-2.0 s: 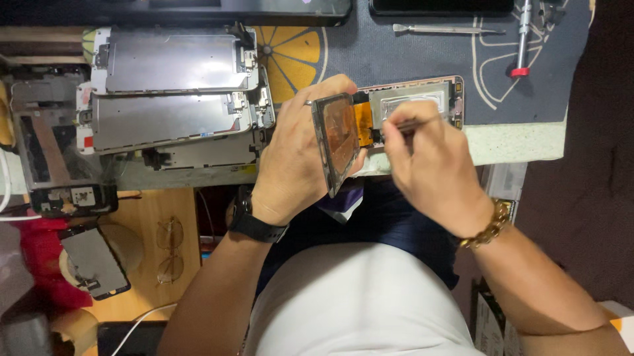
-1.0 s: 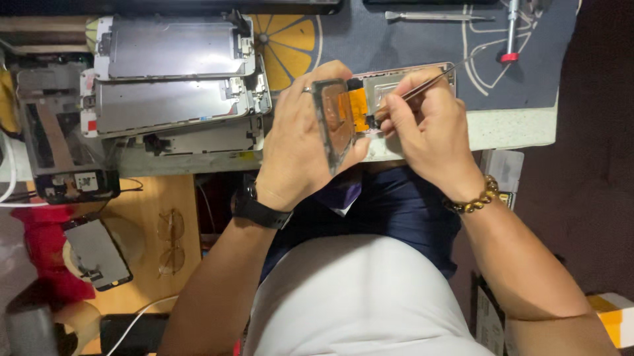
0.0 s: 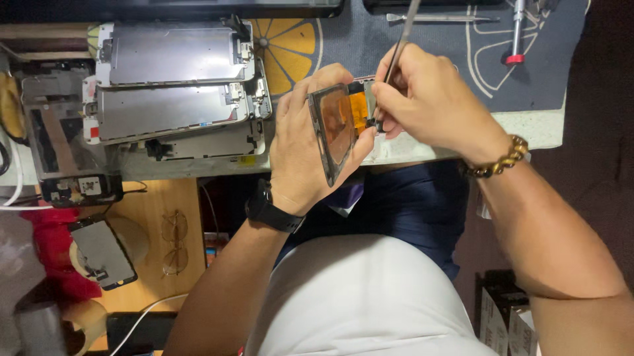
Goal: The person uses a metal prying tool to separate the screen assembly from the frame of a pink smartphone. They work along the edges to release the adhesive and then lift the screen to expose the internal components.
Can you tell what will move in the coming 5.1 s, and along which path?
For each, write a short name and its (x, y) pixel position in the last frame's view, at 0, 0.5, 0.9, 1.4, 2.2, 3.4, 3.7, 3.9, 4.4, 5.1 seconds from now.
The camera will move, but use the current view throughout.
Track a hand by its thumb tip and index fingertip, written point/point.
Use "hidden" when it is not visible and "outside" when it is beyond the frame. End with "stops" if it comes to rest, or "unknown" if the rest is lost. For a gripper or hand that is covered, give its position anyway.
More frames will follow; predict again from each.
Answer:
metal prying tool: (399, 49) (416, 80) (427, 116) (425, 147) (443, 134) (440, 100) (423, 98) (416, 108) (410, 78) (389, 67)
left hand: (370, 134)/(346, 81) (370, 136)/(348, 82) (371, 136)/(345, 83) (373, 137)/(345, 81) (374, 140)/(350, 85) stops
right hand: (373, 85)/(381, 84) (389, 88)/(395, 87) (398, 115)/(405, 111) (388, 128)/(395, 126) (403, 130)/(408, 124) (393, 114)/(406, 106) (391, 108)/(401, 102) (385, 114)/(397, 107) (381, 105)/(385, 102) (375, 96)/(383, 81)

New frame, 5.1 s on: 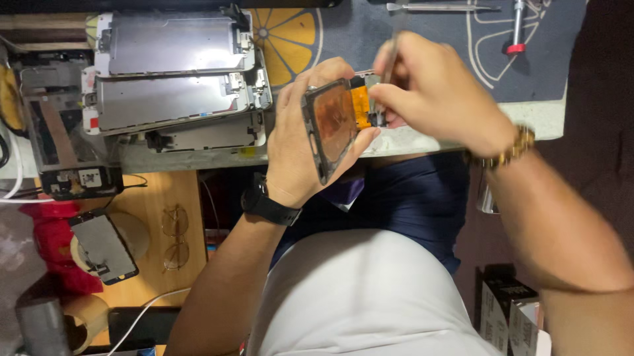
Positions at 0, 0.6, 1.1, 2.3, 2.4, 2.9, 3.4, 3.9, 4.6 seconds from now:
metal prying tool: (389, 59) (433, 94) (430, 109) (390, 53) (400, 77) (440, 107) (425, 130) (415, 135) (418, 92)
right hand: (375, 89)/(384, 74) (389, 105)/(409, 99) (387, 110)/(398, 106) (376, 89)/(380, 88) (384, 87)/(386, 86) (388, 111)/(397, 104) (381, 114)/(389, 113) (376, 113)/(388, 112) (384, 102)/(394, 101)

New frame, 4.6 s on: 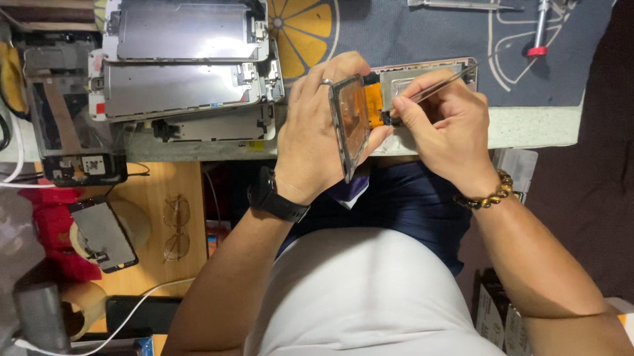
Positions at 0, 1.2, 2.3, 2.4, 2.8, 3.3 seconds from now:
phone screen assembly with copper backing: (350, 126) (350, 125) (343, 119) (342, 118) (349, 102) (350, 81)
metal prying tool: (432, 90) (402, 54) (437, 105) (423, 99) (415, 97) (442, 48)
left hand: (389, 135)/(366, 72) (389, 134)/(364, 70) (391, 132)/(367, 70) (391, 133)/(368, 71) (398, 127)/(375, 61) (408, 132)/(390, 50)
right hand: (397, 99)/(407, 99) (385, 89)/(390, 91) (420, 119)/(412, 105) (406, 119)/(402, 100) (390, 120)/(391, 104) (405, 87)/(401, 75)

